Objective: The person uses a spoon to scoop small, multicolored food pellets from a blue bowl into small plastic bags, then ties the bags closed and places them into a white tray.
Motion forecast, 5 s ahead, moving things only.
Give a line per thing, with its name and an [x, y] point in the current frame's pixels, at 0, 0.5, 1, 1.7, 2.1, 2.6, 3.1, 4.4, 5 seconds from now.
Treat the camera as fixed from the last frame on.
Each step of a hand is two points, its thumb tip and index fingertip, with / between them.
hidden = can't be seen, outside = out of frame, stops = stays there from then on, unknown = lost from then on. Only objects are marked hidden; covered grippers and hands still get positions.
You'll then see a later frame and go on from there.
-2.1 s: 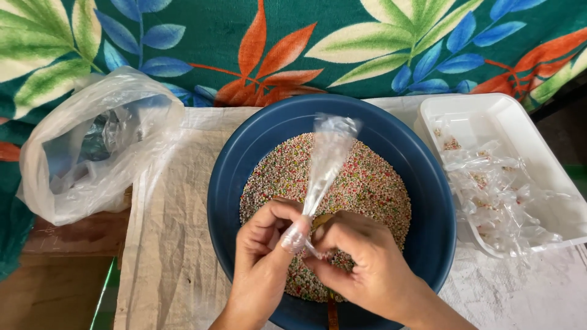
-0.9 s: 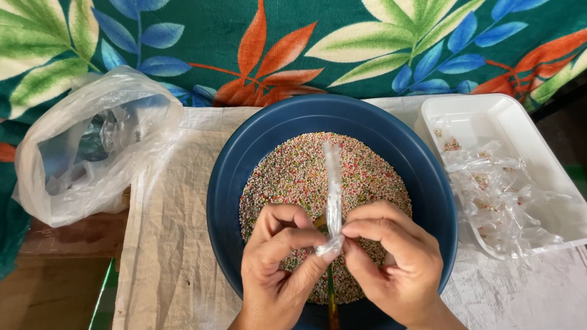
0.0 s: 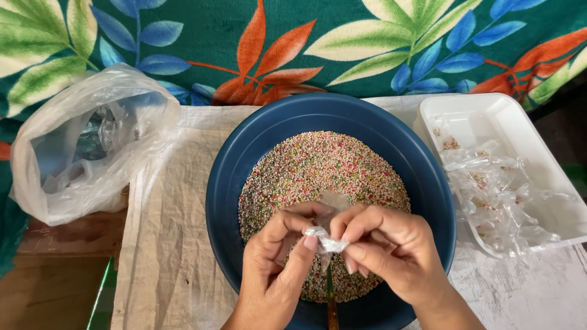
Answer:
gold long-handled spoon: [329, 282] [329, 282] [329, 282] [329, 282] [329, 282] [329, 282] [329, 282] [350, 244] [424, 217]
small clear plastic bag: [326, 237] [333, 237] [332, 236] [549, 183] [521, 194] [521, 194] [521, 194] [521, 194] hidden
small clear plastic bag: hidden hidden hidden hidden hidden hidden hidden [269, 187] [263, 212]
left hand: [312, 236]/[318, 240] [331, 241]/[327, 217] [334, 245]/[330, 235] [332, 240]/[327, 209] [115, 153]/[127, 145] [112, 157]/[116, 162] [114, 123]/[100, 132] [299, 222]/[297, 214] [300, 220]/[309, 221]
right hand: [349, 247]/[347, 246] [355, 233]/[356, 227] [341, 227]/[344, 229] [544, 187]/[538, 177] [361, 294]/[350, 275] [333, 300]/[324, 283] [335, 302]/[325, 287] [374, 230]/[362, 223] [478, 197]/[468, 184]

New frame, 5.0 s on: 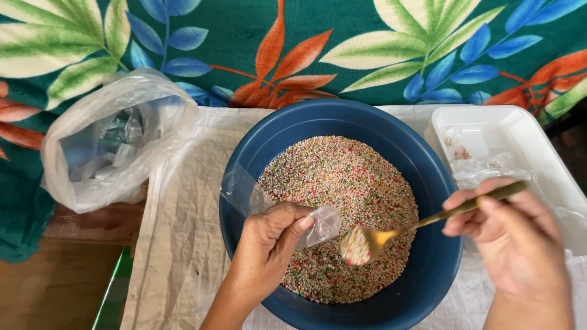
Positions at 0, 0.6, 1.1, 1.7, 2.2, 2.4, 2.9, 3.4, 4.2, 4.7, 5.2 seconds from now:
gold long-handled spoon: [431, 220] [439, 176] [445, 213] [382, 244] [446, 187] [447, 198] [423, 247] [415, 226] [430, 202] [490, 185] [345, 304]
small clear plastic bag: [275, 209] [274, 208] [272, 209] [279, 219] [281, 218] [290, 221] [302, 231] [329, 236] [317, 225] [324, 228] [325, 216]
left hand: [310, 218]/[319, 220] [310, 220]/[323, 207] [312, 223]/[317, 193] [315, 226]/[313, 191] [314, 225]/[313, 188] [309, 219]/[306, 181] [344, 226]/[344, 188] [339, 223]/[336, 187] [320, 220]/[306, 176] [325, 218]/[315, 174] [323, 206]/[308, 169]
right hand: [488, 206]/[478, 192] [507, 160]/[500, 143] [533, 218]/[495, 210] [425, 229]/[413, 228] [526, 187]/[516, 171] [556, 215]/[539, 204] [379, 244]/[368, 223] [410, 211]/[398, 215] [486, 203]/[460, 199] [582, 177]/[543, 183] [419, 290]/[398, 274]

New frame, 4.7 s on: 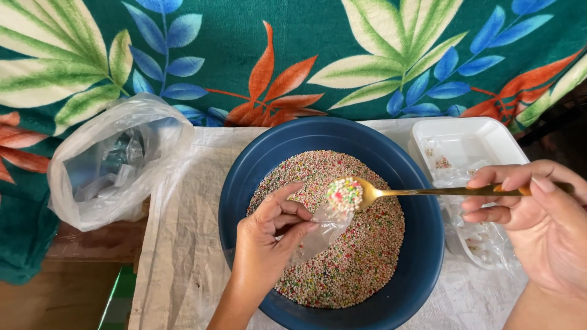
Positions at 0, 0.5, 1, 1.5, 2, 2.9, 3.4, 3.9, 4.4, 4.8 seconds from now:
gold long-handled spoon: [440, 192] [326, 296] stops
small clear plastic bag: [314, 237] [314, 225] [336, 204] [342, 181] [352, 182] [341, 194] [393, 192] [339, 192] [364, 188] [352, 232]
left hand: [315, 227]/[303, 187] [311, 216]/[296, 182] [337, 193]/[321, 160] [352, 185]/[341, 144] [342, 171]/[338, 160] [361, 215]/[355, 198] [353, 237]/[353, 259] [313, 235]/[323, 263] [332, 248]/[336, 280] [315, 263]/[320, 293]
right hand: [533, 181]/[503, 187] [403, 290]/[384, 276] [368, 197]/[371, 170] [376, 156]/[381, 155] [377, 146]/[376, 148] [351, 173]/[367, 176] [484, 82]/[495, 95] [377, 205]/[359, 167] [346, 217]/[345, 245] [412, 156]/[419, 178]

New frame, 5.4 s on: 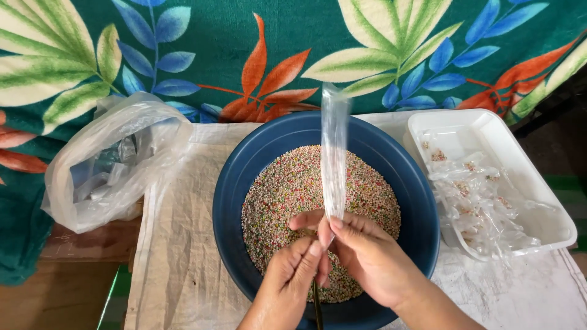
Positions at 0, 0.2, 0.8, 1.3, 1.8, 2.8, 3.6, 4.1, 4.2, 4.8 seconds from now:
small clear plastic bag: [334, 183] [371, 179] [360, 221] [351, 226] [353, 236] [302, 197] [307, 207] [327, 226] [326, 227] [328, 246]
left hand: [320, 244]/[325, 276] [319, 249]/[323, 280] [337, 262]/[314, 266] [348, 218]/[344, 216] [358, 243]/[355, 229] [317, 214]/[314, 212] [327, 226]/[321, 216] [334, 235]/[329, 232] [336, 237]/[328, 236] [337, 251]/[326, 248]
right hand: [332, 224]/[323, 241] [359, 186]/[362, 212] [485, 126]/[468, 188] [382, 220]/[391, 262] [414, 189]/[405, 238] [315, 242]/[324, 233] [336, 228]/[333, 216] [341, 229]/[341, 229] [339, 229]/[338, 227] [342, 229]/[341, 233]

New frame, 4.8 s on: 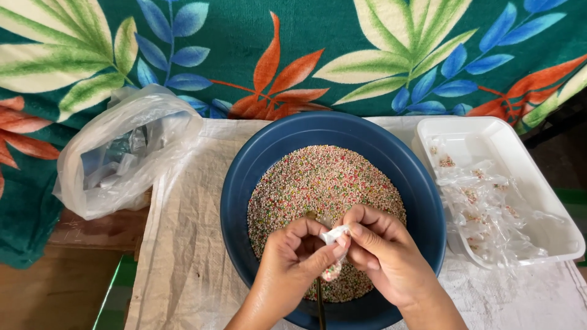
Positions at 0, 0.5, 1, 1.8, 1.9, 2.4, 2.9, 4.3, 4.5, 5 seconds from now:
large translucent plastic bag: [127, 153] [127, 153] [127, 153] [127, 153] [127, 153] [130, 139] [127, 132] [90, 150] [89, 150] [95, 156]
small clear plastic bag: [334, 243] [329, 262] [358, 237] [454, 152] stops
left hand: [343, 248]/[332, 245] [330, 258]/[324, 259] [352, 262]/[343, 223] [135, 150]/[147, 143] [141, 141]/[148, 135] [137, 147]/[136, 144] [134, 154]/[125, 151] [121, 148]/[73, 134] [105, 160]/[91, 157] [132, 207]/[127, 176]
right hand: [349, 227]/[348, 230] [338, 256]/[353, 261] [400, 228]/[403, 228] [336, 287]/[321, 274] [333, 287]/[320, 271] [329, 287]/[320, 266] [330, 284]/[320, 261] [328, 290]/[320, 261] stops

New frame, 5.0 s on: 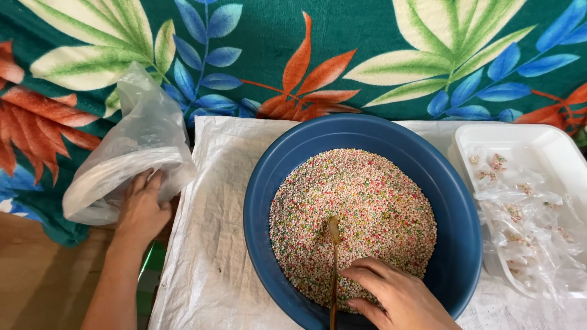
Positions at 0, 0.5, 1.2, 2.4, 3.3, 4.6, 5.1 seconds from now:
gold long-handled spoon: [335, 274] [335, 274] [335, 274] [335, 274] [340, 266] [427, 249] [496, 208]
large translucent plastic bag: [133, 154] [75, 140] [130, 175] stops
small clear plastic bag: hidden hidden hidden [377, 212] [312, 210] [328, 246] [338, 235]
left hand: [164, 201]/[161, 172] [34, 108]/[32, 95] [143, 163]/[150, 169] [329, 250]/[334, 255] [324, 206]/[300, 174] [342, 233]/[341, 221] [336, 227]/[347, 221]
right hand: [349, 303]/[342, 274] [349, 302]/[342, 272] [348, 304]/[341, 274] [446, 184]/[450, 186] [350, 314]/[332, 306] [480, 243]/[454, 242] [579, 213]/[544, 204]

